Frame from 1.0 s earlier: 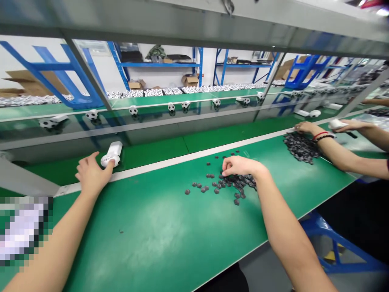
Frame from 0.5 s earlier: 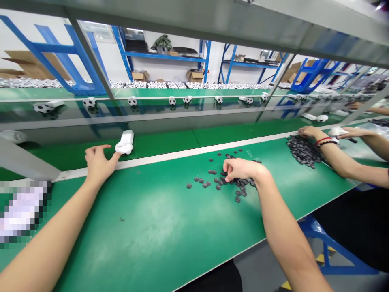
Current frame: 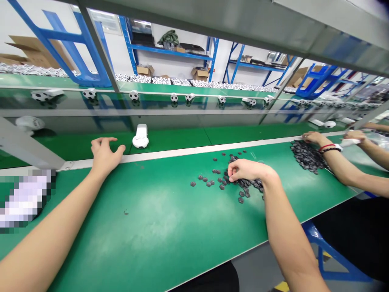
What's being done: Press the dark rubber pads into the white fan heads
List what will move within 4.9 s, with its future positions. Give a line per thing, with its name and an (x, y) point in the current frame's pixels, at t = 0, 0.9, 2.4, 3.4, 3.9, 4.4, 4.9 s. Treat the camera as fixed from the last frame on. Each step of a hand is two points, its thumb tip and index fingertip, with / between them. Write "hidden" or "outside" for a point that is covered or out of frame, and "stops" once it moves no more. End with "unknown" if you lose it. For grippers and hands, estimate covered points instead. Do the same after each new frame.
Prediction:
left hand: (124, 146)/(117, 140) (126, 148)/(124, 144) (127, 148)/(125, 144) (128, 150)/(127, 146) stops
right hand: (232, 181)/(231, 179) (222, 157)/(223, 160) (238, 163)/(236, 162) (234, 163)/(238, 167) (236, 164)/(235, 164) (242, 174)/(245, 170) (238, 168)/(239, 167)

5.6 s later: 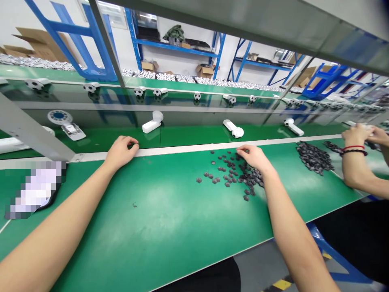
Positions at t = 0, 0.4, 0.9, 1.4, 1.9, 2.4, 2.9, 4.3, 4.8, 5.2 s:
white handheld fan with dark blue center: (153, 123) (153, 123) (153, 123) (190, 113) (235, 141) (191, 178) (182, 170) (176, 165) (184, 167) (191, 159)
left hand: (138, 146)/(138, 144) (160, 149)/(163, 148) (217, 163)/(216, 165) (193, 128)/(191, 121) (201, 138)/(208, 151) (195, 163)/(200, 173) (194, 162)/(186, 159) (191, 160)/(187, 160) (188, 156)/(188, 150) (203, 178)/(194, 151)
right hand: (237, 151)/(235, 152) (236, 154)/(236, 154) (226, 151)/(226, 155) (216, 159)/(214, 162) (231, 151)/(222, 137) (205, 166)/(197, 167) (199, 173)/(197, 176) (207, 176)/(204, 176) (205, 167)/(207, 170) (201, 173)/(203, 174)

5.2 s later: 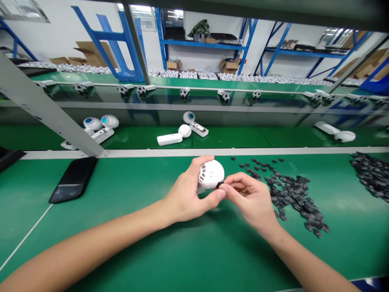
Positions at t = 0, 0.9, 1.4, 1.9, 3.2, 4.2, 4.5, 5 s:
white handheld fan with dark blue center: (210, 176) (201, 171) (204, 181) (199, 173) (195, 173) (197, 166) stops
dark rubber pad: hidden hidden (235, 176) (219, 185) hidden hidden hidden hidden
dark rubber pad: hidden hidden hidden hidden (246, 160) (211, 190) (210, 190) hidden
left hand: (222, 194)/(213, 160) (216, 182)/(209, 162) (215, 199)/(214, 174) (211, 190)/(210, 165) (209, 187)/(207, 171) (215, 200)/(217, 178) (219, 205)/(215, 179) (219, 199)/(215, 184)
right hand: (220, 188)/(223, 189) (236, 171)/(233, 172) (233, 178)/(233, 178) (220, 187)/(222, 191) (248, 162)/(243, 163) (212, 189)/(215, 193) (209, 191)/(215, 195) (209, 190)/(217, 196)

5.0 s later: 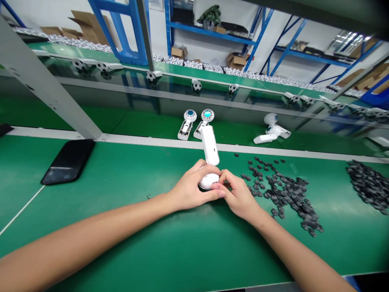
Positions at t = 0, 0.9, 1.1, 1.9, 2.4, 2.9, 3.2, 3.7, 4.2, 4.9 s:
white handheld fan with dark blue center: (210, 158) (218, 162) (215, 160) (220, 166) (211, 148) (206, 118) (206, 122) stops
white handheld fan with blue center: (187, 124) (187, 124) (187, 124) (187, 124) (187, 124) (187, 124) (187, 124) (263, 121) (215, 185) (205, 187)
dark rubber pad: hidden (243, 161) (229, 169) hidden hidden hidden hidden hidden hidden hidden
left hand: (224, 194)/(220, 178) (216, 189)/(208, 147) (214, 184)/(215, 160) (217, 191)/(220, 174) (211, 166)/(207, 161) (192, 123)/(183, 118) (242, 129)/(230, 124) (246, 128)/(241, 123) (229, 173)/(220, 185) (219, 164)/(212, 156)
right hand: (214, 184)/(221, 190) (243, 157)/(240, 161) (232, 169)/(229, 169) (214, 183)/(223, 187) (235, 166)/(224, 169) (246, 174)/(247, 173) (242, 178)/(245, 177) (246, 174)/(243, 177) (246, 178)/(244, 178) (229, 178)/(230, 180)

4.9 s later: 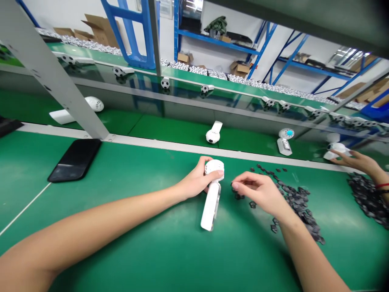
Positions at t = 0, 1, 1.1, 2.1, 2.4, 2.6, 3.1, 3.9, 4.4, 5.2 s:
white handheld fan with blue center: (212, 193) (207, 200) (207, 199) (202, 186) (212, 172) (217, 181) (215, 178) (222, 185) (216, 168) (210, 167)
dark rubber pad: (233, 186) (221, 184) (221, 183) (216, 172) hidden hidden hidden hidden hidden hidden
dark rubber pad: hidden hidden hidden hidden hidden hidden hidden hidden (241, 196) (232, 198)
left hand: (224, 170)/(216, 161) (228, 190)/(219, 172) (229, 190)/(220, 171) (218, 165)/(215, 156) (228, 184)/(224, 156) (230, 196)/(234, 165) (234, 197)/(226, 163) (247, 215)/(238, 176) (233, 187)/(223, 158) (219, 186)/(218, 160)
right hand: (234, 184)/(234, 186) (222, 185)/(224, 192) (222, 184)/(223, 191) (235, 183)/(234, 183) (238, 186)/(235, 186) (234, 192)/(236, 195) (229, 191)/(234, 195) (229, 195)/(224, 173) (244, 197)/(241, 192) (234, 201)/(234, 198)

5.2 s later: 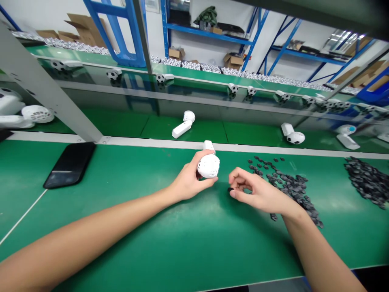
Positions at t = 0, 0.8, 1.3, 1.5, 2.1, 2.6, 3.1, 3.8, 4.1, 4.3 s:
white handheld fan with blue center: (208, 162) (211, 164) (213, 166) (213, 167) (209, 166) (210, 165) (212, 155) (214, 160) (213, 164) (216, 162)
dark rubber pad: (230, 190) (220, 180) (220, 182) (219, 184) hidden hidden hidden hidden hidden hidden
dark rubber pad: hidden hidden hidden hidden (243, 187) (237, 181) (220, 180) hidden hidden hidden
left hand: (217, 179)/(214, 154) (216, 184)/(216, 158) (227, 193)/(217, 161) (227, 194)/(219, 163) (220, 180)/(217, 162) (219, 182)/(215, 162) (217, 192)/(222, 169) (224, 188)/(220, 175) (217, 179)/(216, 176) (219, 185)/(215, 156)
right hand: (232, 193)/(232, 190) (220, 183)/(223, 185) (217, 184)/(225, 181) (217, 185)/(219, 161) (244, 186)/(248, 186) (240, 183)/(239, 187) (220, 182)/(222, 184) (218, 180)/(222, 188) (249, 159)/(247, 160) (249, 160)/(251, 163)

